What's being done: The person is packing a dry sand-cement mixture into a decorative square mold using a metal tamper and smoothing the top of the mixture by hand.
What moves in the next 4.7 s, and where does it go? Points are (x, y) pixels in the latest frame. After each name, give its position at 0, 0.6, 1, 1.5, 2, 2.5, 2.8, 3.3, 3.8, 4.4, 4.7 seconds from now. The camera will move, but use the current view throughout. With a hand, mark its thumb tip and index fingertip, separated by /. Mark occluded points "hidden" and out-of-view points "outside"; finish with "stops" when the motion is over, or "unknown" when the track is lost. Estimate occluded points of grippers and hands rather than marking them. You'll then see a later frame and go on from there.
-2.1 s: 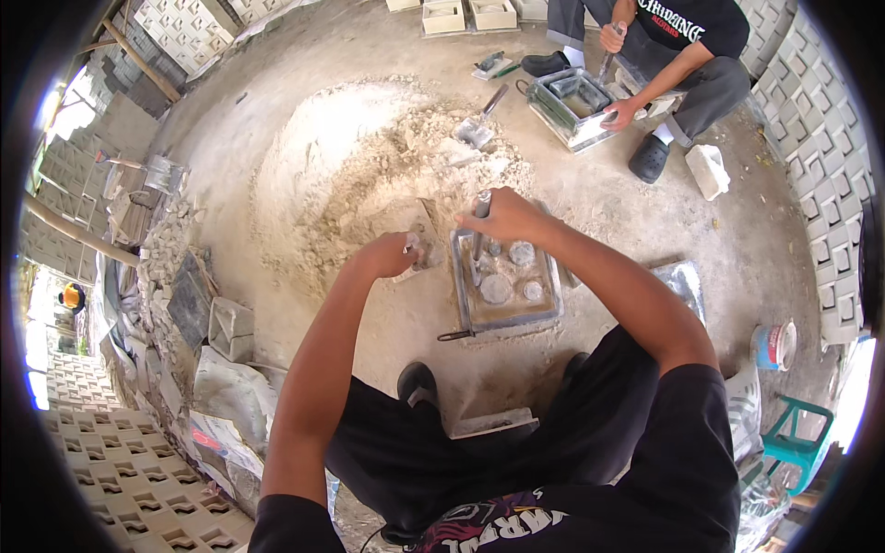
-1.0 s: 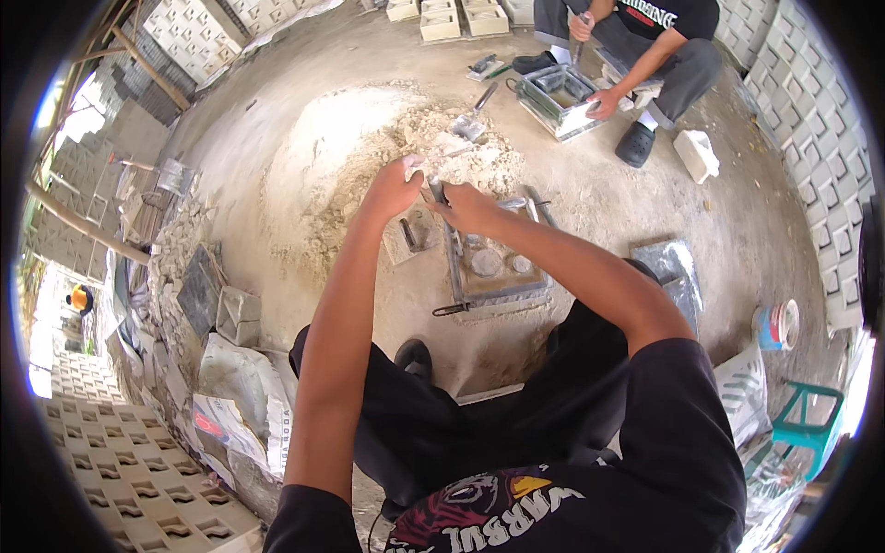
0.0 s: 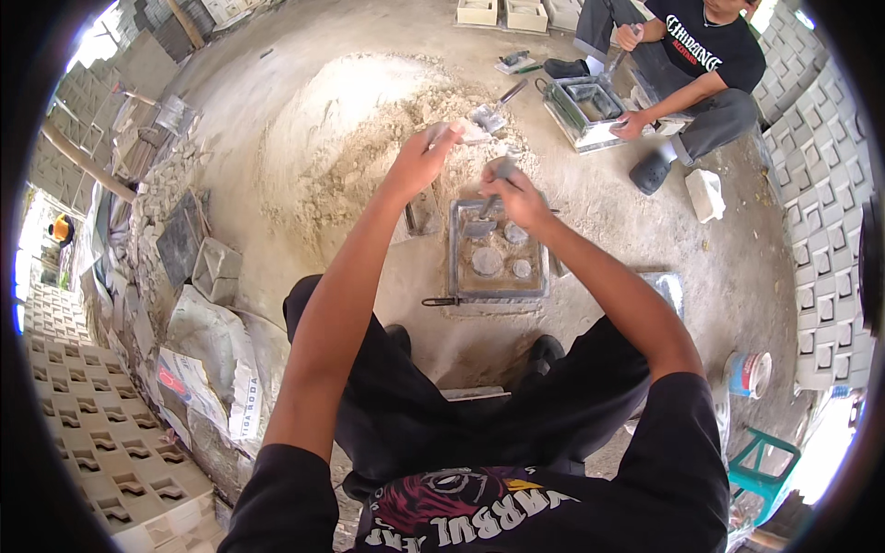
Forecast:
metal tamper: (492, 196) (492, 218) (504, 219) (519, 217) (504, 235) (512, 245) (514, 253) (508, 239) stops
left hand: (466, 144)/(464, 139) (465, 186)/(456, 179) (464, 200)/(456, 190) (467, 207)/(457, 202) (458, 196)/(455, 197) (470, 212)/(466, 209) (476, 215)/(469, 210) (482, 195)/(482, 196) (414, 232)/(409, 240) (188, 339)/(202, 349) (131, 303)/(144, 312)
right hand: (482, 175)/(482, 179) (488, 173)/(492, 205) (501, 172)/(501, 201) (585, 204)/(567, 213) (566, 250)/(543, 248) (561, 269)/(554, 286) (557, 279)/(556, 297) (556, 240)/(557, 249) (531, 260)/(540, 270) (304, 229)/(345, 230) (154, 196)/(178, 191)

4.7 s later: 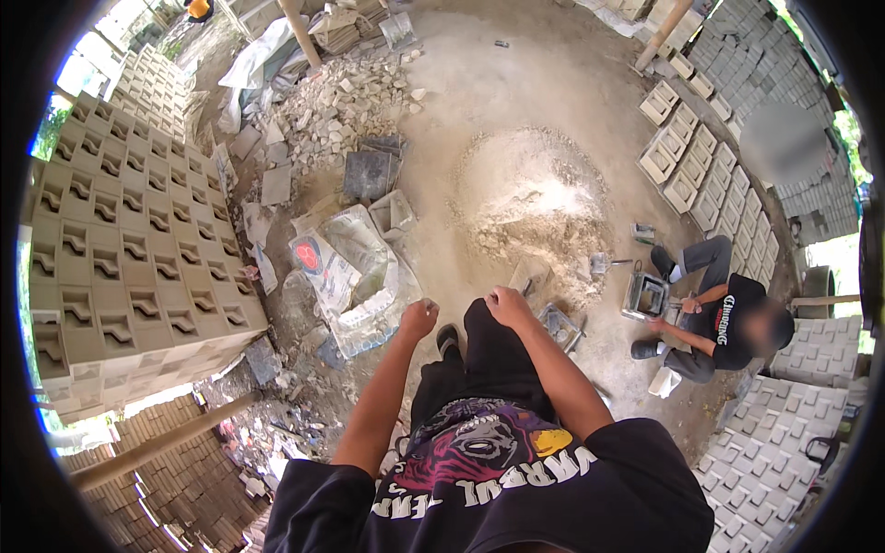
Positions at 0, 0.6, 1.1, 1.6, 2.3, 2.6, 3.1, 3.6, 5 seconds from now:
metal tamper: (560, 329) (560, 329) (560, 329) (560, 329) (560, 329) (552, 335) (552, 337) (557, 333) (592, 339)
left hand: (436, 306)/(434, 306) (465, 220)/(461, 220) (551, 239)/(546, 236) (534, 302)/(530, 297) (536, 330)/(535, 326) (530, 333)/(528, 329) (526, 336)/(549, 330) (547, 329)/(558, 331) (530, 307)/(523, 313)
right hand: (488, 296)/(495, 298) (515, 232)/(517, 238) (557, 312)/(555, 314) (532, 360)/(528, 362) (547, 359)/(557, 359) (548, 356)/(551, 356) (537, 356)/(540, 359) (574, 346)/(585, 332) (598, 327)/(588, 334)

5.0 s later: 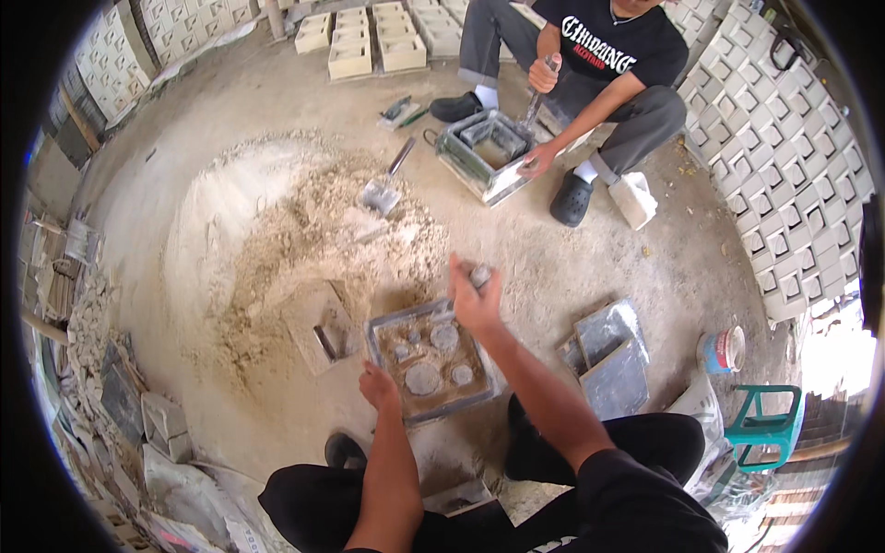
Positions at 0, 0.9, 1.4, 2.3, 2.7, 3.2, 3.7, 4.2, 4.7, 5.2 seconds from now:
metal tamper: (470, 288) (436, 302) (422, 309) (386, 309) (382, 322) (415, 316) (438, 305) (450, 309) (464, 305) (449, 306)
left hand: (362, 360)/(373, 374) (362, 362)/(375, 374) (378, 354)/(365, 352) (375, 354)/(359, 338) stops
right hand: (448, 258)/(452, 289) (428, 267)/(435, 295) (399, 280)/(407, 309) (374, 283)/(387, 310) (362, 292)/(377, 317) (403, 289)/(414, 315) (424, 270)/(436, 300) (457, 275)/(462, 306) (463, 274)/(471, 301) (448, 279)/(457, 306)

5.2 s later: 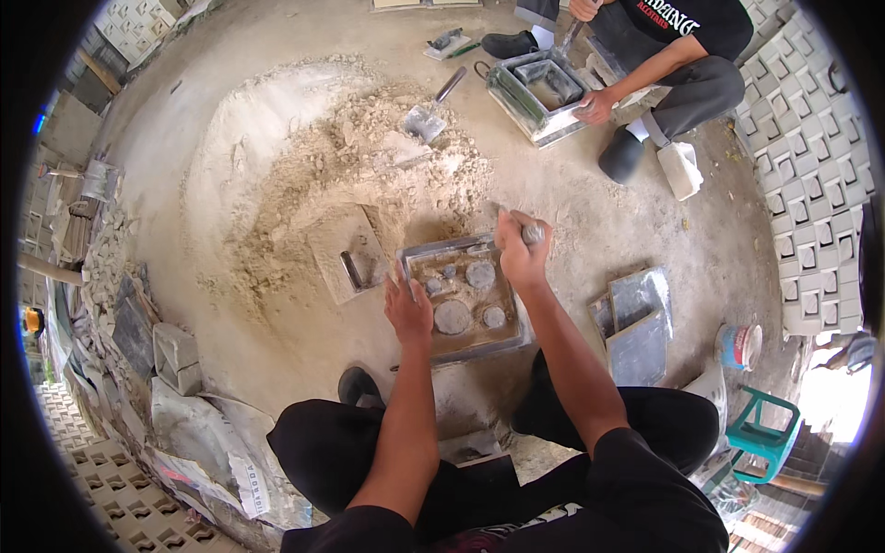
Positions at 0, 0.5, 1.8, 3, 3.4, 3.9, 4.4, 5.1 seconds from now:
metal tamper: (505, 241) (484, 245) (506, 231) (445, 242) (437, 249) (419, 242) (446, 256) (461, 253)
right hand: (506, 212)/(512, 242) (479, 208)/(486, 242) (511, 199)/(514, 234) (424, 207)/(434, 238) (424, 215)/(436, 245) (409, 217)/(419, 243) (427, 226)/(438, 251) (454, 215)/(458, 244)

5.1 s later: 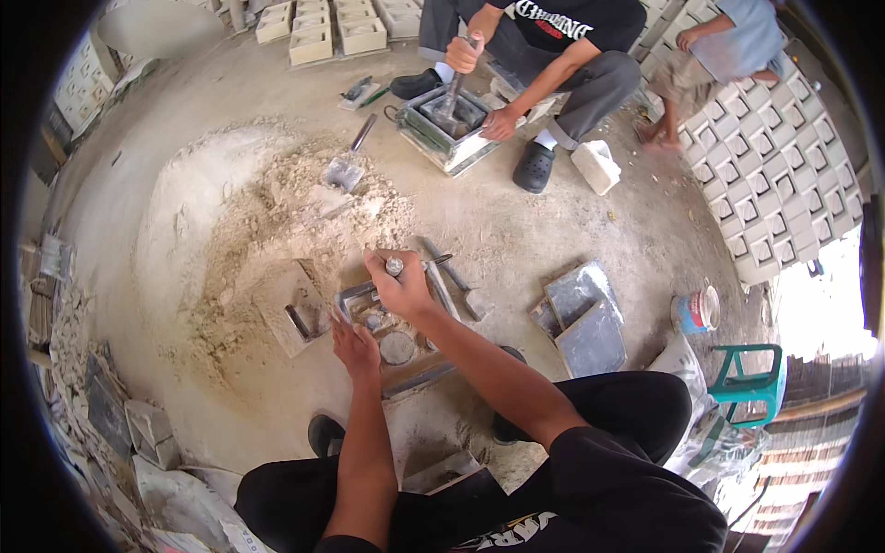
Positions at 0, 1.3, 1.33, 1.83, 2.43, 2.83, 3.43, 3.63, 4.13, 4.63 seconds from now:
metal tamper: (387, 283) (416, 263) (423, 267) (442, 262) (439, 270) (401, 275) (400, 274) (402, 269) (411, 280) (422, 304)
right hand: (374, 250)/(384, 275) (411, 242)/(420, 266) (413, 241)/(422, 266) (439, 232)/(446, 257) (432, 248)/(439, 272) (385, 252)/(399, 274) (386, 239)/(394, 268) (389, 235)/(397, 262) (397, 244)/(409, 281) (407, 274)/(414, 303)

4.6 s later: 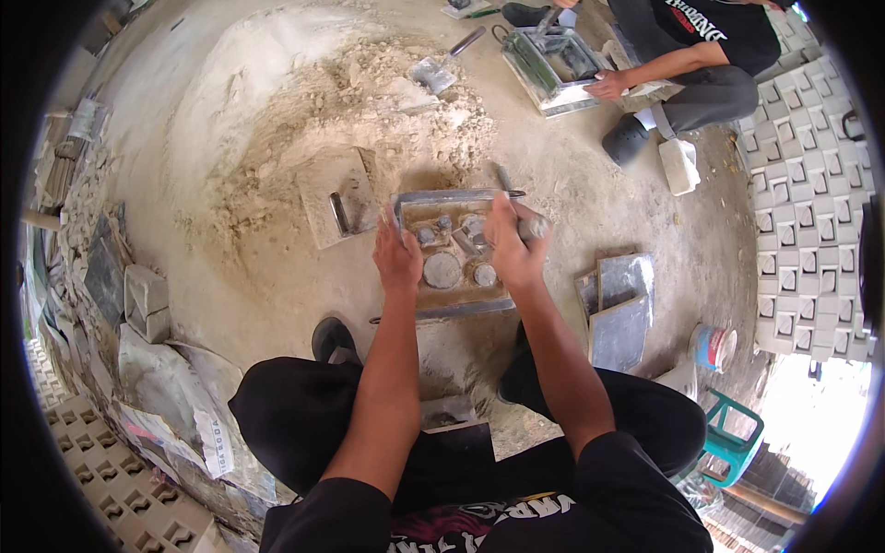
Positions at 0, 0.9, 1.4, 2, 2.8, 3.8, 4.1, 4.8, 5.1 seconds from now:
metal tamper: (501, 235) (495, 230) (500, 253) (515, 249) (524, 258) (468, 207) (453, 206) (431, 195) (431, 194)
right hand: (496, 198)/(492, 231) (489, 203)/(499, 230) (506, 217)/(504, 245) (548, 206)/(542, 239) (560, 222)/(551, 252) (461, 172)/(468, 202) (434, 181)/(448, 207) (413, 164)/(423, 187) (414, 170)/(428, 192)

